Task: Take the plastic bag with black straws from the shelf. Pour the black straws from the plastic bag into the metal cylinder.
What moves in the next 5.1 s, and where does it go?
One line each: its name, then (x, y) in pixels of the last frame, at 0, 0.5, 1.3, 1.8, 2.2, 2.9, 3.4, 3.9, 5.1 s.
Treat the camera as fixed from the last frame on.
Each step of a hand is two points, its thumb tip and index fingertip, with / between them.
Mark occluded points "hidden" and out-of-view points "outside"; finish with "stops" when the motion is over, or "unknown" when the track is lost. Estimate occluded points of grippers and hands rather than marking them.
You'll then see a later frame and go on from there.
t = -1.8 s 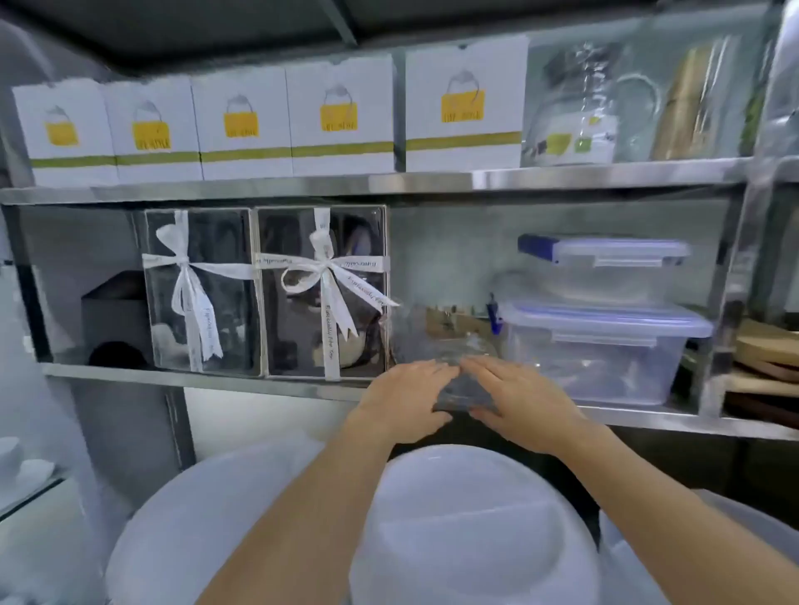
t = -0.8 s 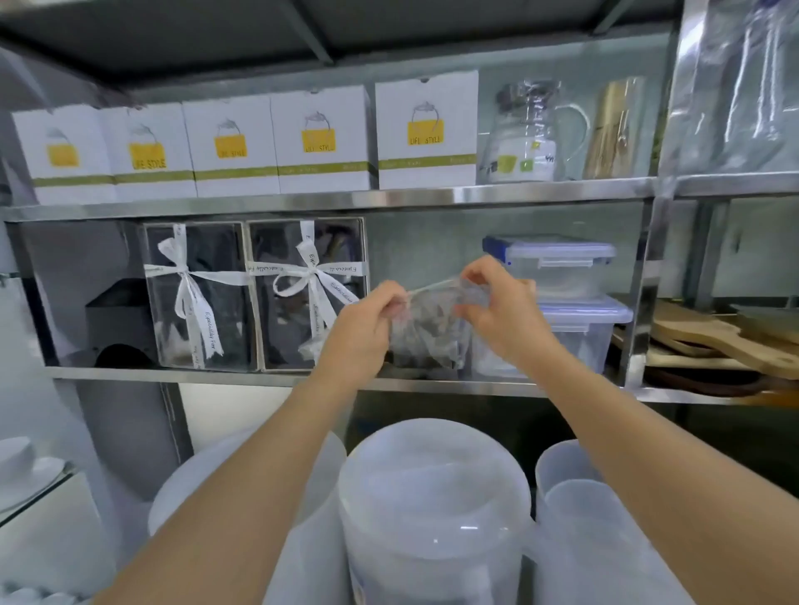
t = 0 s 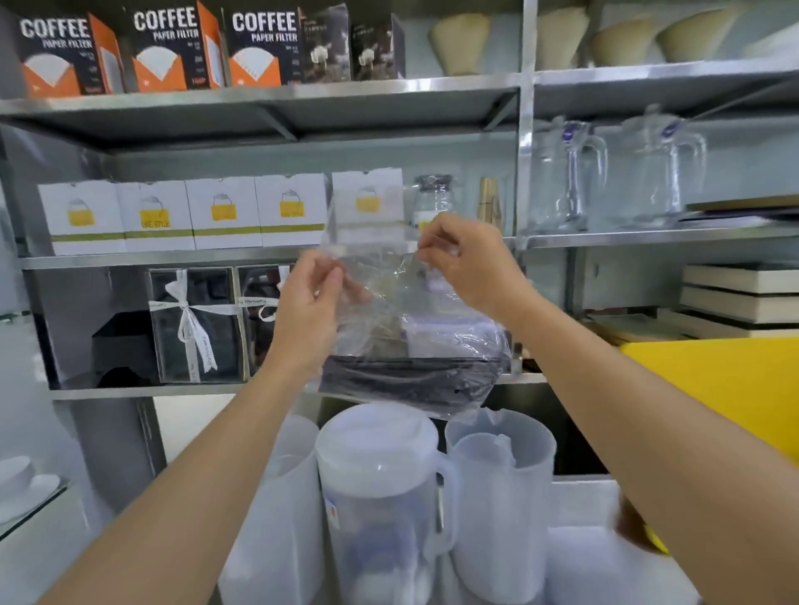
clear plastic bag: (406, 318) (578, 529) outside outside outside outside outside outside outside
bunch of black straws: (409, 378) outside outside outside outside outside outside outside outside
left hand: (335, 269)/(349, 272) (505, 465)/(490, 475) outside outside outside outside outside outside outside
right hand: (422, 250)/(418, 250) (583, 439)/(592, 444) outside outside outside outside outside outside outside

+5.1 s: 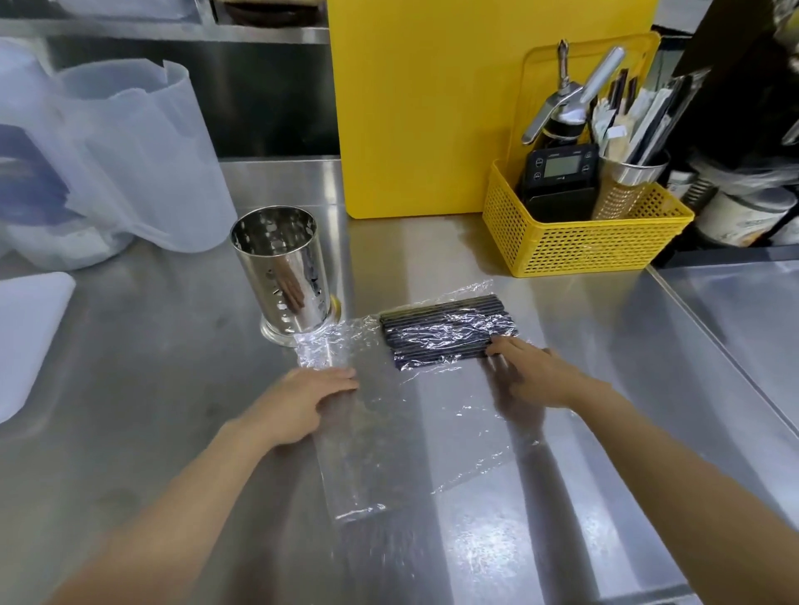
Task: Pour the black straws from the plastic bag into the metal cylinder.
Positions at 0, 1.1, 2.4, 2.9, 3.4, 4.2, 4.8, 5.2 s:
clear plastic bag: (412, 405) (425, 343) (420, 204) (408, 179) (390, 132) (374, 116) (369, 98) (356, 101)
bunch of black straws: (447, 332) (454, 341) (408, 281) (423, 262) (411, 234) (380, 210) (393, 199) (368, 201)
left hand: (318, 398)/(354, 379) (380, 331)/(395, 319) (316, 55)/outside (271, 217)/(245, 168) (237, 71)/(151, 16) outside outside (220, 0)/(226, 10)
right hand: (515, 380)/(487, 348) (552, 360)/(509, 337) (503, 204)/(498, 206) (542, 170)/(525, 171) (545, 108)/(527, 125) (485, 201)/(488, 180) (523, 148)/(515, 145) (525, 133)/(517, 127)

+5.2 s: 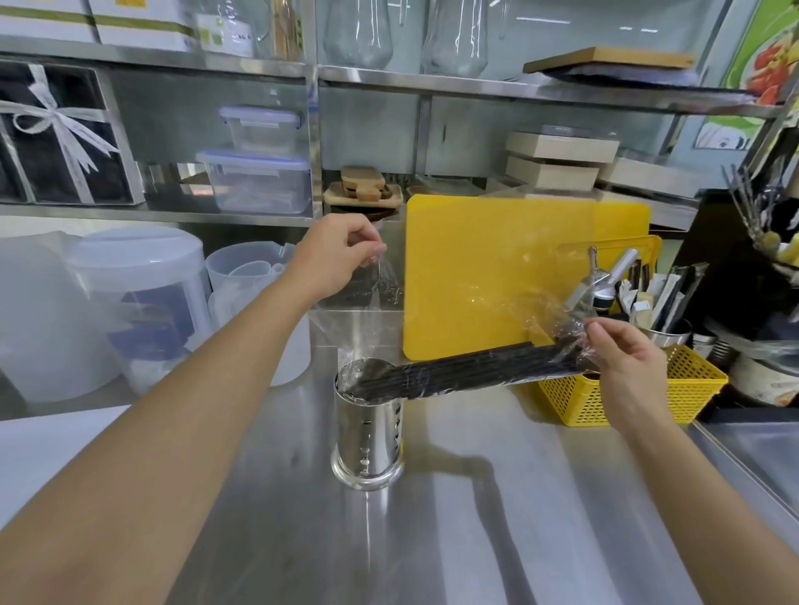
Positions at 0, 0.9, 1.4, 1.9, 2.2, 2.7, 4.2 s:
clear plastic bag: (462, 299) (443, 251) (409, 241) (393, 244) (381, 254) (352, 231) (378, 205)
bunch of black straws: (468, 371) (442, 350) (425, 345) (402, 353) (388, 363) (371, 374) (375, 371)
left hand: (385, 244)/(385, 248) (335, 248)/(341, 250) (331, 252)/(327, 243) (305, 258)/(306, 253) (289, 265)/(285, 260) (259, 247)/(259, 246) (274, 220)/(272, 214)
right hand: (589, 325)/(580, 319) (546, 259)/(543, 255) (509, 224)/(511, 219) (506, 228)/(500, 236) (491, 210)/(484, 216) (464, 168)/(455, 179) (497, 129)/(496, 148)

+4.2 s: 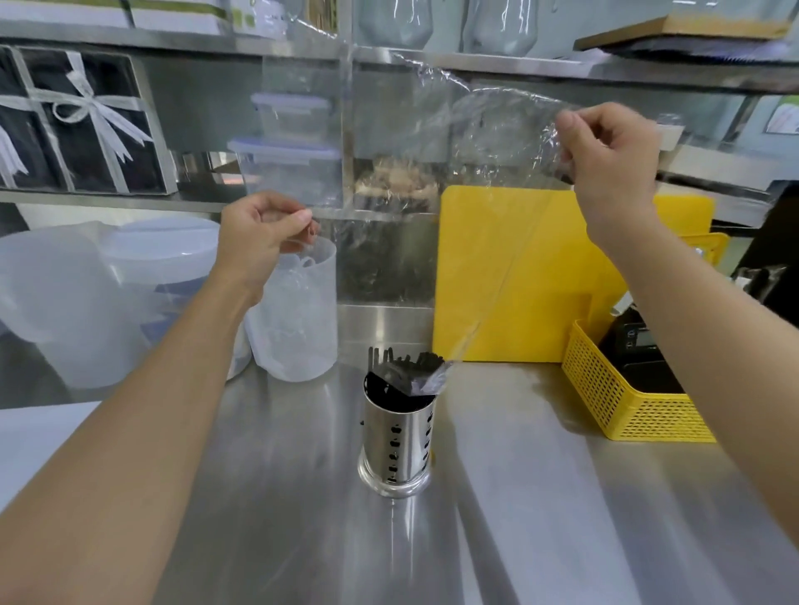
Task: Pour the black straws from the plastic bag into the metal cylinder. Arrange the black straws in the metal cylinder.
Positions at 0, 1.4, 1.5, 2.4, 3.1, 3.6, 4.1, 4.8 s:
clear plastic bag: (418, 200) (617, 481) (595, 518) (573, 524) stops
single black straw: hidden (340, 437) (340, 437) (340, 437) (340, 437) (351, 428) (355, 431) (290, 420)
left hand: (306, 214)/(304, 209) (511, 427)/(525, 424) (481, 447)/(515, 446) (510, 515)/(497, 483) (326, 473)/(328, 469) (343, 432)/(346, 421) (342, 439)/(343, 440) (264, 434)/(264, 435)
right hand: (561, 111)/(559, 135) (774, 536)/(780, 531) (755, 590)/(743, 582) (589, 502)/(590, 472) (444, 440)/(455, 413) (413, 433)/(434, 385) (403, 437)/(431, 381) (404, 435)/(430, 382)

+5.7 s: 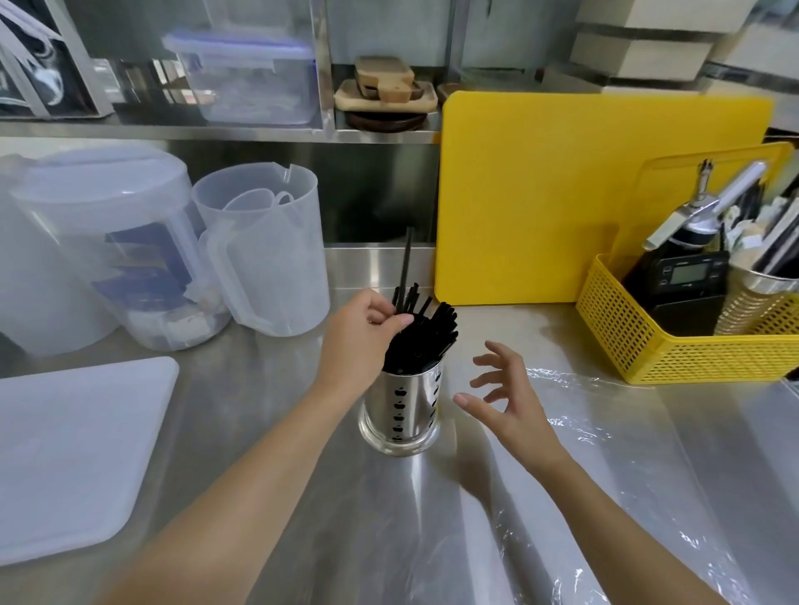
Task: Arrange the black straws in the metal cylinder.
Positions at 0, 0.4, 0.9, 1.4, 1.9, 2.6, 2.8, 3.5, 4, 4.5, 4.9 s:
bunch of black straws: (421, 337) (421, 337) (411, 326) (409, 323) (393, 321) (382, 315) (364, 334) stops
handful of black straws: hidden hidden hidden hidden hidden (418, 306) (421, 307) (420, 187) (400, 276) (412, 384) (422, 401)
left hand: (411, 311)/(398, 312) (396, 303)/(389, 302) (427, 371)/(395, 269) (422, 341)/(411, 302) (408, 321)/(404, 299) (383, 283)/(379, 261) (355, 260)/(351, 245) (451, 216)/(442, 188) (425, 242)/(420, 267) (449, 353)/(441, 374) (445, 372)/(460, 381)
right hand: (453, 395)/(480, 338) (424, 380)/(445, 321) (417, 340)/(425, 309) (421, 334)/(421, 311) (407, 337)/(405, 311) (405, 270)/(417, 287) (401, 261)/(413, 271) (402, 60)/(421, 89) (390, 172)/(395, 183) (413, 304)/(412, 338) (426, 326)/(416, 349)

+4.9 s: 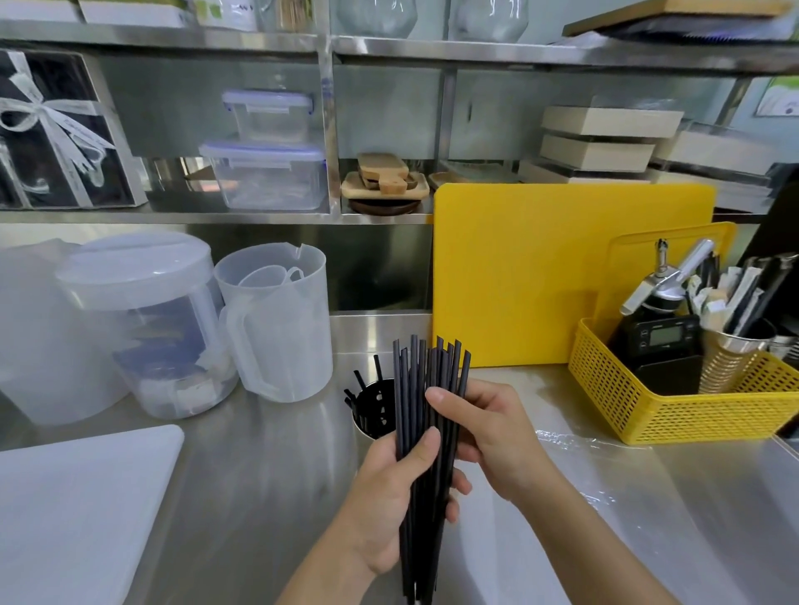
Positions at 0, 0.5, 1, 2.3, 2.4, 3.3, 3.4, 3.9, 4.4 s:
handful of black straws: (426, 462) (421, 470) (430, 480) (348, 474) (350, 443) (402, 436) (403, 437) (412, 457) (413, 458)
left hand: (446, 433)/(459, 442) (461, 447)/(462, 439) (449, 441)/(467, 457) (387, 407)/(375, 433) (364, 372)/(360, 401) (434, 406)/(443, 397) (434, 406)/(449, 388) (432, 409)/(459, 417) (445, 418)/(449, 427)
right hand: (427, 390)/(419, 411) (421, 403)/(414, 406) (419, 412)/(420, 427) (568, 266)/(562, 281) (541, 279)/(537, 292) (404, 360)/(396, 372) (408, 363)/(399, 371) (399, 391)/(392, 389) (395, 399)/(390, 385)

